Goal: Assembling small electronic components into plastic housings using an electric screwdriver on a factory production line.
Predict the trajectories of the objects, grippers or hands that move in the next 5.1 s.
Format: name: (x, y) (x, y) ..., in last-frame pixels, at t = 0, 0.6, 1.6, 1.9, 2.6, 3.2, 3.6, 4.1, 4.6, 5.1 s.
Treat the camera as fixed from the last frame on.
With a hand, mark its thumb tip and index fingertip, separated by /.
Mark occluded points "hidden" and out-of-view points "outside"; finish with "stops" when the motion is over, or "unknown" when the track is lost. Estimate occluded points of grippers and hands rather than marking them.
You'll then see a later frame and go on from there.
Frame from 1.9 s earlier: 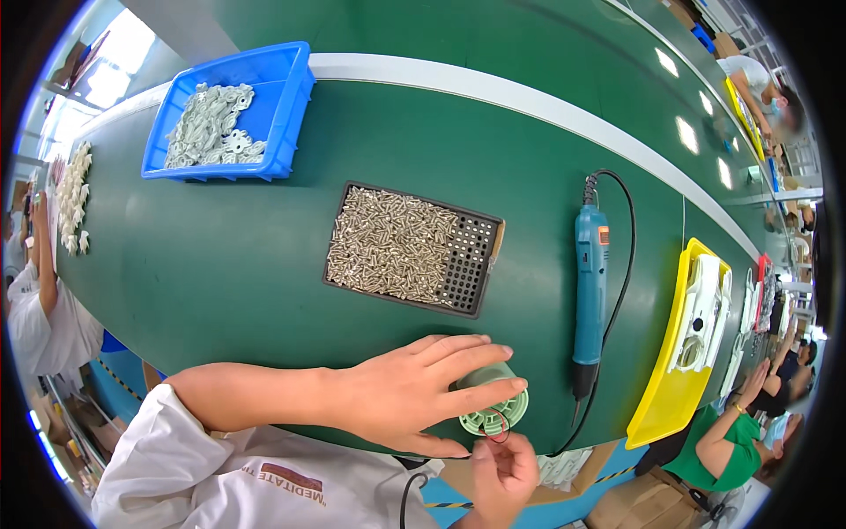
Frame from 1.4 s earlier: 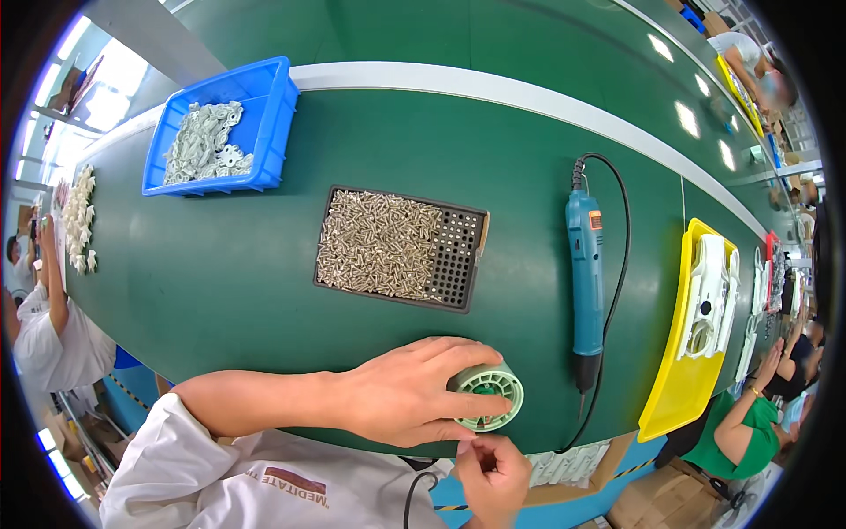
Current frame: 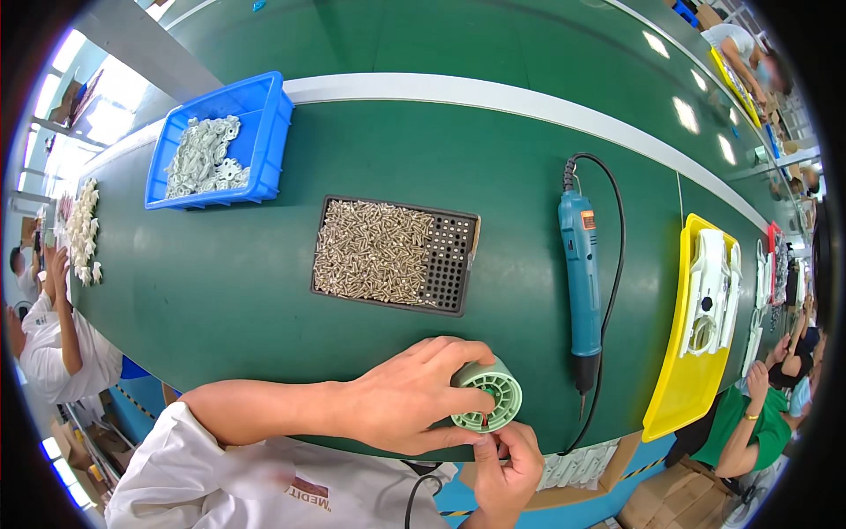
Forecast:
green round housing with wires: (485, 395) (486, 394) (493, 396) (474, 384) (475, 381) (473, 379) (468, 383) stops
small pale plastic cover: hidden hidden hidden hidden hidden hidden (210, 109) (384, 355) (387, 357) (464, 384)
left hand: (472, 439)/(483, 412) (475, 438)/(487, 412) (474, 440)/(500, 401) (416, 310)/(425, 279) (382, 245)/(381, 229) (245, 144)/(251, 125) (209, 120)/(226, 103) (380, 376)/(396, 348) (394, 371)/(401, 352) (458, 399)/(469, 378)
right hand: (476, 434)/(489, 424) (486, 434)/(495, 424) (475, 442)/(547, 389) (453, 418)/(514, 362) (453, 413)/(510, 355) (458, 407)/(509, 359) (451, 413)/(505, 363) (441, 422)/(508, 366) (434, 419)/(502, 363) (429, 415)/(494, 364)

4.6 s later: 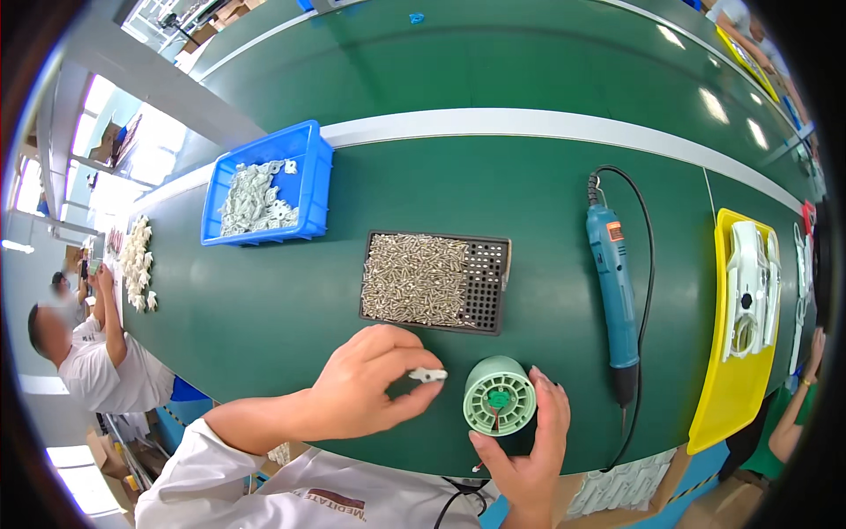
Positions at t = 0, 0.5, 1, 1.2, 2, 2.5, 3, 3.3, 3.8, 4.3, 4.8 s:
small pale plastic cover: (427, 376) (501, 400) (495, 398) (501, 400) (501, 400) (501, 400) (501, 400) (507, 401) (516, 401) (522, 402) (525, 402)
teal electric screwdriver: (616, 296) (616, 296) (616, 296) (616, 296) (748, 480) outside outside outside (557, 518) (529, 487) (535, 469)
small silver screw: hidden hidden hidden hidden hidden hidden hidden (503, 451) (494, 413) (485, 401) (487, 396)
left hand: (435, 390)/(440, 371) (495, 416)/(505, 394) (496, 396)/(502, 362) (455, 322)/(455, 299) (473, 435)/(501, 420) (488, 451)/(530, 447) (485, 451)/(527, 443) (470, 439)/(498, 407) (463, 411)/(509, 411) (475, 410)/(514, 407) (480, 415)/(512, 400)
right hand: (474, 437)/(540, 380) (469, 432)/(531, 381) (475, 430)/(533, 381) (554, 420)/(598, 380) unknown

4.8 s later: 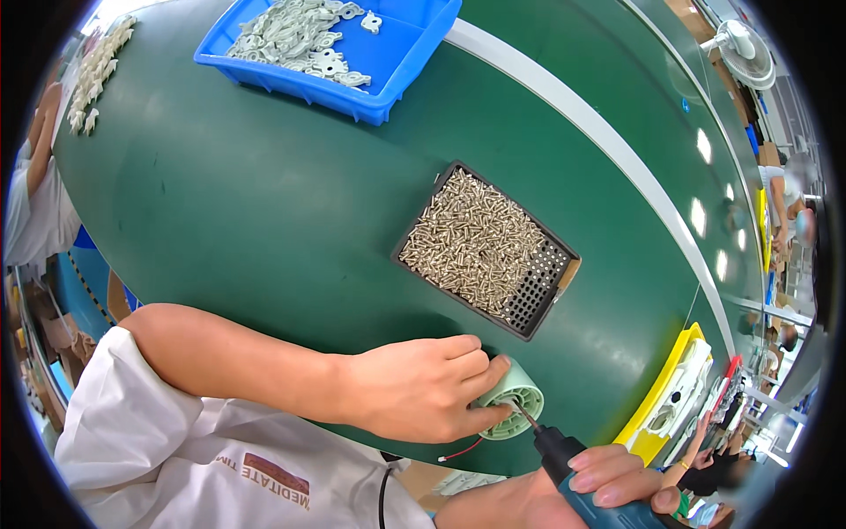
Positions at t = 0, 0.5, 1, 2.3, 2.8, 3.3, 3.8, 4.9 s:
green round housing with wires: (509, 399) (510, 401) (515, 405) hidden (706, 71) stops
teal electric screwdriver: (601, 496) (598, 497) outside (676, 406) (661, 380) (656, 373) (678, 326) (606, 278)
left hand: (466, 407)/(505, 403) (466, 411)/(505, 404) (462, 396)/(511, 403) (637, 67)/(643, 39) (575, 428)/(561, 395) (563, 409)/(539, 383) (491, 307)/(522, 237) (429, 267)/(452, 181)

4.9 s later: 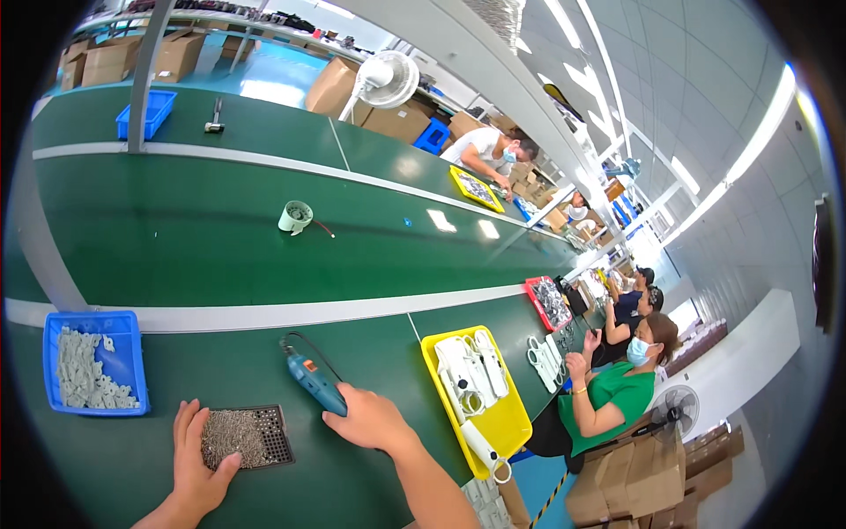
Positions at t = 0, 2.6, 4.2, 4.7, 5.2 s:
left hand: (233, 465)/(202, 415) (199, 445)/(192, 409) unknown
right hand: (331, 416)/(342, 396) outside (340, 447)/(334, 446) (330, 454)/(324, 453) (333, 471)/(330, 470)

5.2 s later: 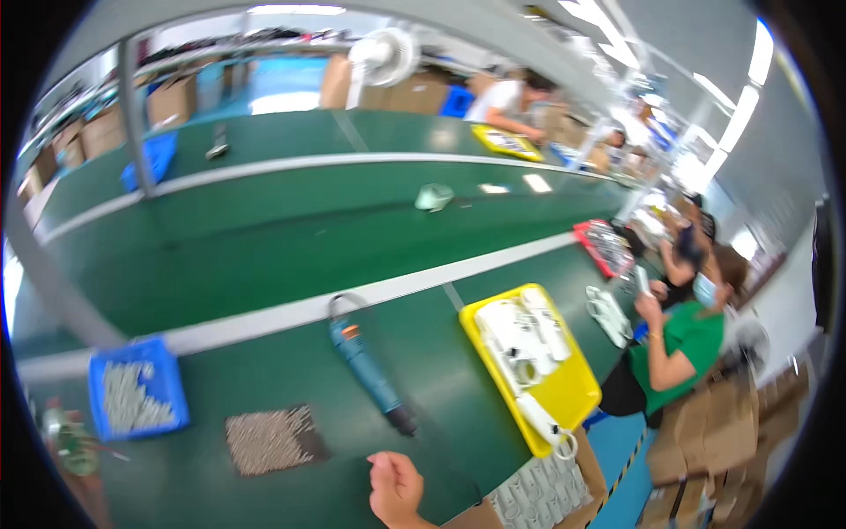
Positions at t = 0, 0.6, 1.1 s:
green round housing with wires: (73, 446) (320, 507) (304, 495)
left hand: (96, 436)/(108, 409) (329, 488)/(356, 488) (366, 526)/(356, 477)
right hand: (383, 465)/(382, 464) outside/(370, 490) outside/(401, 507)

